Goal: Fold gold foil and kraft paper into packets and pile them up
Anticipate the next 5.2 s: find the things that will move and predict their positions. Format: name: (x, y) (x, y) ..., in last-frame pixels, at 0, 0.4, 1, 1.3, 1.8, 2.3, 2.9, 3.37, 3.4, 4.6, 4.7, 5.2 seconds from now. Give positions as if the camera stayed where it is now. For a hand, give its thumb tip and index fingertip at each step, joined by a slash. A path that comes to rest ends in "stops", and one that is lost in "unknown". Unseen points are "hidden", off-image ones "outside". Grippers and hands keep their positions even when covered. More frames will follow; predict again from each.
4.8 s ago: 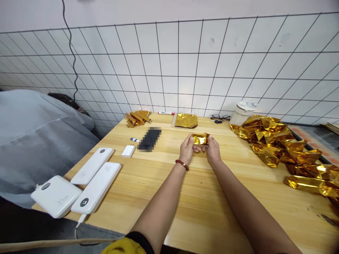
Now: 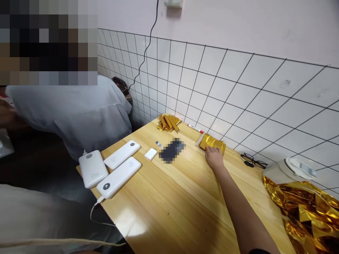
gold foil sheet with kraft paper back: (213, 144) (213, 146) (225, 188) (219, 188) (216, 184) (215, 177) (213, 179) (211, 178) (211, 178) (212, 180) (212, 180) (212, 183)
right hand: (207, 152)/(206, 149) (217, 152)/(214, 151) (237, 189)/(232, 184) (234, 189)/(230, 184) (228, 189)/(226, 183) (226, 189)/(232, 181) (229, 190)/(227, 183) (224, 192)/(223, 183) (224, 192)/(222, 183) (218, 191)/(218, 187) (219, 190)/(219, 187) (222, 188)/(224, 184)

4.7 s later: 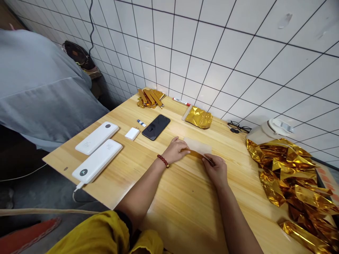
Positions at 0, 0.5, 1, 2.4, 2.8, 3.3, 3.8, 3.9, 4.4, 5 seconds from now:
left hand: (190, 152)/(189, 153) (188, 149)/(185, 152) (187, 150)/(188, 147) (181, 150)/(186, 151) (178, 150)/(185, 153) (190, 155)/(185, 141) (187, 151)/(187, 146) (187, 149)/(187, 145) (194, 154)/(192, 139) (194, 154)/(194, 144)
right hand: (204, 158)/(204, 155) (206, 156)/(209, 152) (206, 157)/(207, 156) (210, 160)/(208, 158) (213, 163)/(205, 160) (202, 158)/(210, 150) (203, 158)/(219, 145) (203, 158)/(220, 145) (209, 157)/(217, 147) (212, 157)/(212, 156)

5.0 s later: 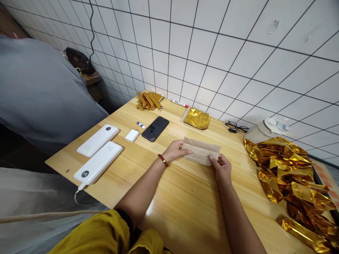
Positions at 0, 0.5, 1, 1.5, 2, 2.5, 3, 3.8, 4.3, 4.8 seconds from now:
gold foil sheet with kraft paper back: (201, 152) (200, 149) (193, 151) (196, 153) (193, 150) (190, 146) (192, 155) (195, 149) stops
left hand: (192, 154)/(192, 144) (189, 145)/(187, 137) (189, 144)/(189, 143) (189, 145)/(188, 143) (187, 141)/(184, 136) (188, 141)/(188, 140) (193, 145)/(193, 146) (198, 153)/(198, 152) (188, 139)/(187, 144) (193, 147)/(193, 146)
right hand: (210, 157)/(210, 155) (206, 158)/(204, 157) (207, 160)/(206, 159) (206, 160)/(206, 152) (201, 163)/(199, 158) (200, 165)/(199, 158) (196, 164)/(199, 169) (200, 162)/(202, 168) stops

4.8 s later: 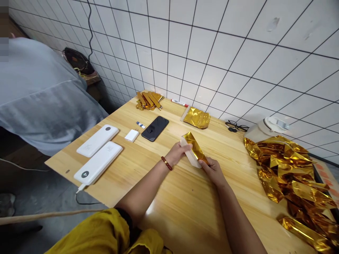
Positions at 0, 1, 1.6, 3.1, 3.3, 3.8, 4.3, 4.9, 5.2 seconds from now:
gold foil sheet with kraft paper back: (193, 150) (198, 147) (205, 156) (195, 149) (196, 149) (199, 154) (198, 155) (203, 150) (203, 150)
left hand: (193, 146)/(193, 146) (203, 163)/(201, 161) (197, 150)/(195, 148) (190, 142)/(188, 142) (192, 144)/(191, 143) (196, 149)/(195, 147) (191, 147)/(192, 145) (196, 149)/(196, 145) (198, 152)/(197, 149)
right hand: (200, 162)/(204, 170) (203, 159)/(203, 164) (203, 161)/(203, 155) (201, 161)/(201, 159) (201, 160)/(201, 159) (203, 159)/(203, 154) (206, 161)/(203, 155) (210, 155)/(211, 148) (212, 154)/(210, 152)

